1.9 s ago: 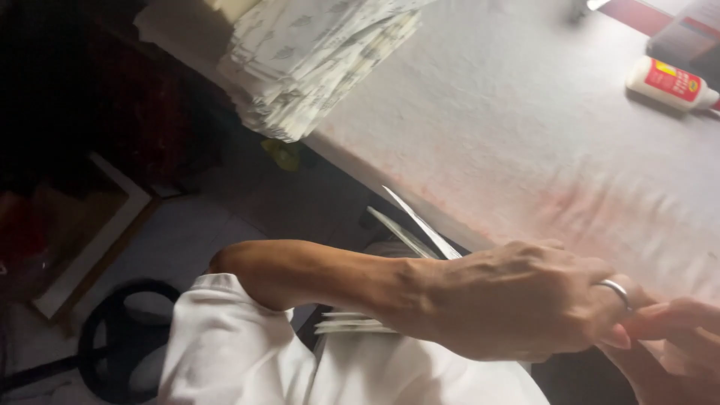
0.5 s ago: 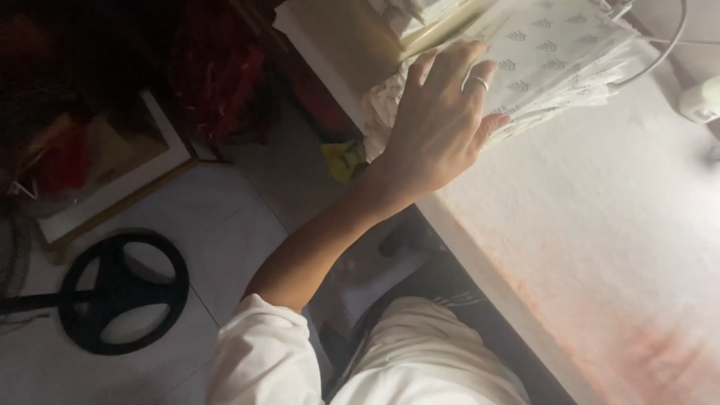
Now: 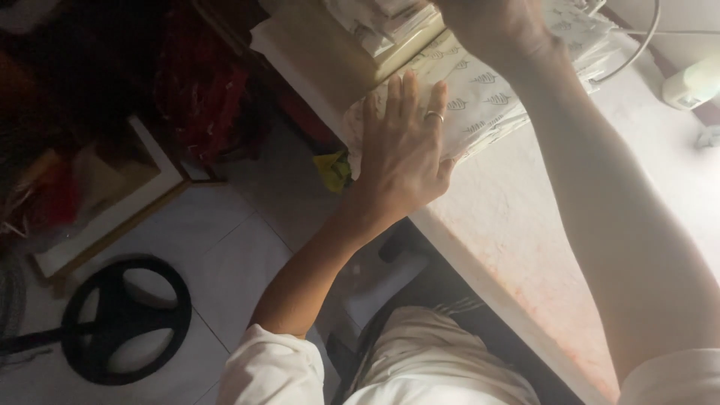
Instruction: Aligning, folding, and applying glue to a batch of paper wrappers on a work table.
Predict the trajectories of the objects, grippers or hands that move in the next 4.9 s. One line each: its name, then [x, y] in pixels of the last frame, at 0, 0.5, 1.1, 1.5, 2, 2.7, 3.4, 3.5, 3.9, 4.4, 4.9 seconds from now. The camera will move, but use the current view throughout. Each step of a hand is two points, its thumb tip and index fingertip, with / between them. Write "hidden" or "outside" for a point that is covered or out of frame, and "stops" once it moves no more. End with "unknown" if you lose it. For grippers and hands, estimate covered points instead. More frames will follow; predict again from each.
white leaf-print paper wrapper: hidden hidden [651, 196] [679, 264] [719, 334] outside outside outside outside [701, 334] outside
white leaf-print paper wrapper: hidden hidden [575, 156] [621, 210] [632, 251] [632, 251] [632, 251] [632, 251] [632, 251] [632, 251] [707, 308]
white leaf-print paper wrapper: hidden hidden hidden [563, 192] [583, 209] stops
left hand: [453, 158]/[440, 82] [441, 128]/[451, 112] [568, 267]/[584, 251] [608, 337]/[632, 331] outside outside outside outside outside outside/[669, 403] outside/[673, 389]

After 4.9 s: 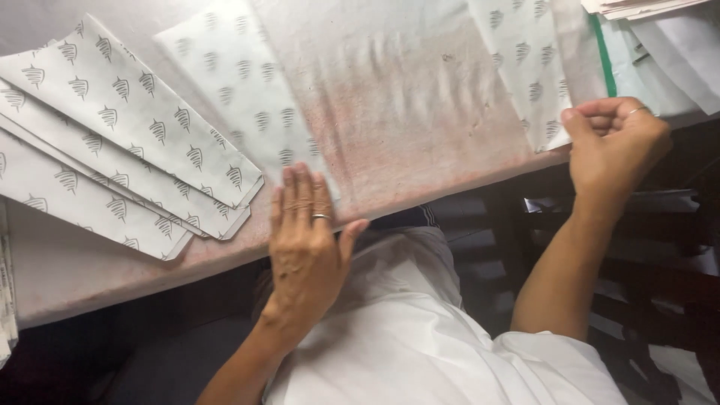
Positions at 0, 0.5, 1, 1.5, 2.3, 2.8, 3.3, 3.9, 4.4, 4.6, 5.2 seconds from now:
white leaf-print paper wrapper: [523, 43] [555, 45] stops
white leaf-print paper wrapper: [245, 96] [367, 69] [367, 77] [367, 81] [370, 73] [474, 49] [512, 49] [491, 54] stops
white leaf-print paper wrapper: [135, 118] [135, 118] [135, 118] [135, 118] [135, 118] [135, 118] [135, 118] [111, 106] [212, 99] [213, 93] [222, 94]
left hand: [369, 221]/[318, 173] [409, 198]/[398, 163] [398, 197]/[396, 185] [391, 193]/[394, 185] [388, 188]/[373, 148] [480, 156]/[466, 112] [516, 146]/[507, 105] [226, 164]/[202, 108] [328, 168]/[303, 127] [254, 188]/[232, 150] [294, 183]/[272, 151]
right hand: [566, 110]/[577, 112] [599, 98]/[607, 104] [409, 199]/[409, 182] [407, 185]/[408, 185] [419, 171]/[422, 154] [576, 128]/[577, 118] [572, 127]/[572, 112] unknown

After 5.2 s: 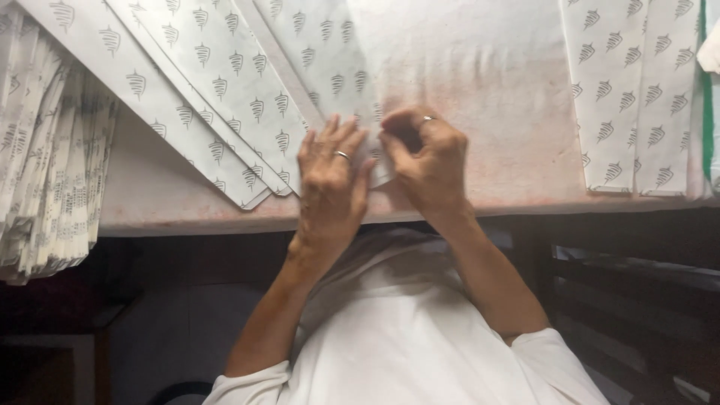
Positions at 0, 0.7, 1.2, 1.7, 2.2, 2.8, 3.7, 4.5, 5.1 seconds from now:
white leaf-print paper wrapper: [332, 68] [457, 83] [468, 86] [467, 87] [466, 88] [469, 83] [461, 74] [563, 90] [549, 66]
left hand: [378, 165]/[369, 130] [471, 205]/[468, 193] [461, 204]/[464, 194] [452, 201]/[459, 196] [442, 197]/[450, 171] [444, 197]/[451, 166] [452, 198]/[462, 165] [529, 192]/[551, 170] [521, 190]/[532, 157]
right hand: [380, 134]/[385, 124] [481, 199]/[481, 176] [475, 207]/[473, 198] [470, 202]/[470, 201] [491, 192]/[488, 181] [474, 186]/[496, 161] [484, 131]/[507, 104] [644, 140]/[648, 129] [547, 179]/[560, 166]

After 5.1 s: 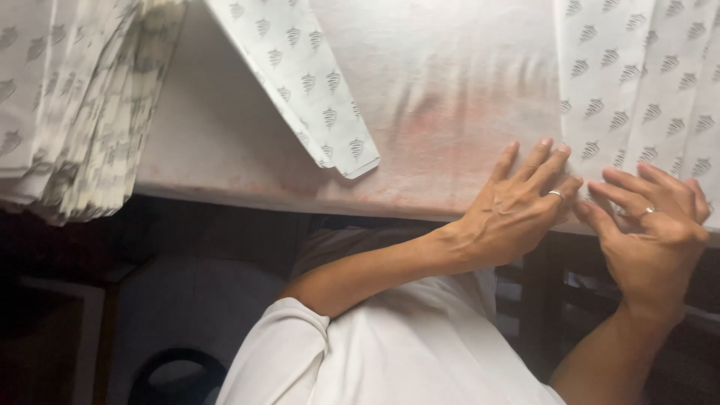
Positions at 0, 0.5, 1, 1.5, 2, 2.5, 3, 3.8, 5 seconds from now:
white leaf-print paper wrapper: [602, 84] [609, 108] stops
white leaf-print paper wrapper: [298, 68] [337, 61] [461, 93] [461, 94] [461, 95] [466, 85] [500, 85] [560, 101] [556, 103]
white leaf-print paper wrapper: [276, 84] [276, 84] [276, 84] [276, 84] [276, 84] [276, 84] [276, 84] [276, 84] [495, 91]
left hand: [553, 207]/[570, 174] [414, 160]/[361, 113] [438, 208]/[447, 189] [443, 206]/[449, 203] [447, 195]/[446, 194] [433, 195]/[451, 170] [459, 200]/[480, 172] [523, 198]/[542, 180] [500, 170]/[502, 132]
right hand: [581, 199]/[597, 187] [570, 187]/[587, 174] [445, 226]/[455, 205] [462, 208]/[461, 201] [460, 195]/[468, 200] [481, 183]/[486, 179] [499, 181]/[510, 176] [614, 185]/[617, 189] [524, 200]/[530, 185]

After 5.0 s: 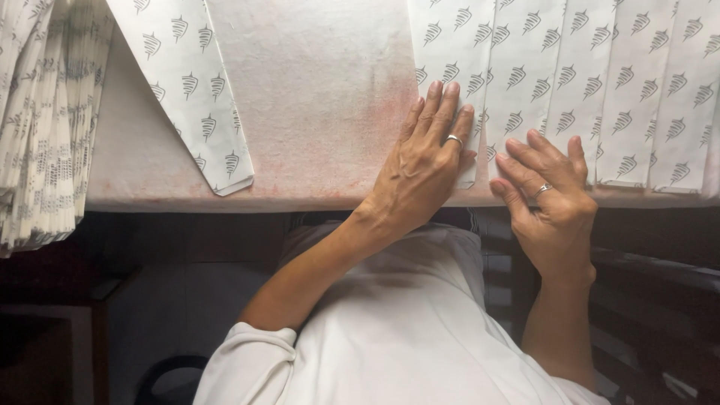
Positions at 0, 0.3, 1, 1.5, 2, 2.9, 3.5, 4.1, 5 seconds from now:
white leaf-print paper wrapper: [186, 73] [186, 73] [186, 73] [186, 73] [186, 73] [170, 61] [405, 55] [396, 67] [378, 72]
left hand: [470, 149]/[468, 109] [450, 181]/[447, 169] [445, 183]/[441, 179] [437, 170]/[447, 163] [429, 169]/[452, 154] [219, 152]/[215, 79] [421, 139]/[423, 95] [406, 185]/[405, 158] [399, 188]/[396, 171]
right hand: [496, 178]/[500, 163] [467, 192]/[471, 173] [465, 187]/[469, 183] [468, 171]/[470, 179] [518, 167]/[517, 157] [454, 185]/[457, 165] [450, 184]/[448, 167] [424, 188]/[429, 165] [416, 179]/[418, 176]

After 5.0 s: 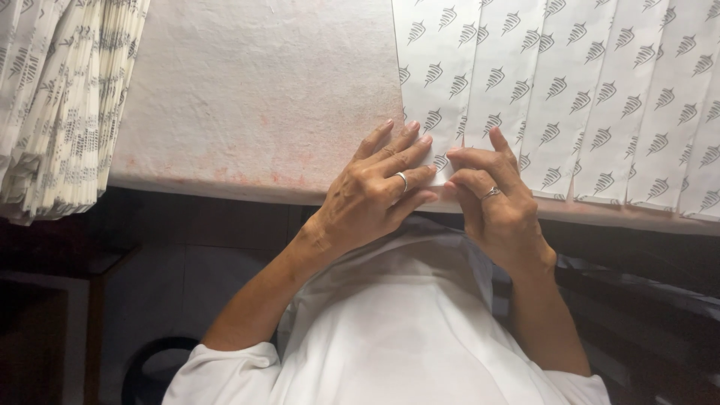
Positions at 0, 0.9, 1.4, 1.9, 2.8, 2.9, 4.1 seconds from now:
white leaf-print paper wrapper: [434, 70] [410, 77] stops
white leaf-print paper wrapper: hidden hidden hidden [135, 25] [371, 55] [369, 58] [370, 73]
left hand: [433, 190]/[431, 172] [365, 150]/[386, 136] [12, 71]/outside [177, 101]/[180, 90] [405, 174]/[375, 133] [383, 183]/[368, 147] [365, 176]/[363, 176]
right hand: [453, 182]/[454, 179] [444, 173]/[442, 176] [457, 175]/[438, 179] [456, 176]/[442, 178] [467, 182]/[437, 174] [467, 178]/[436, 170] [383, 177]/[386, 183]

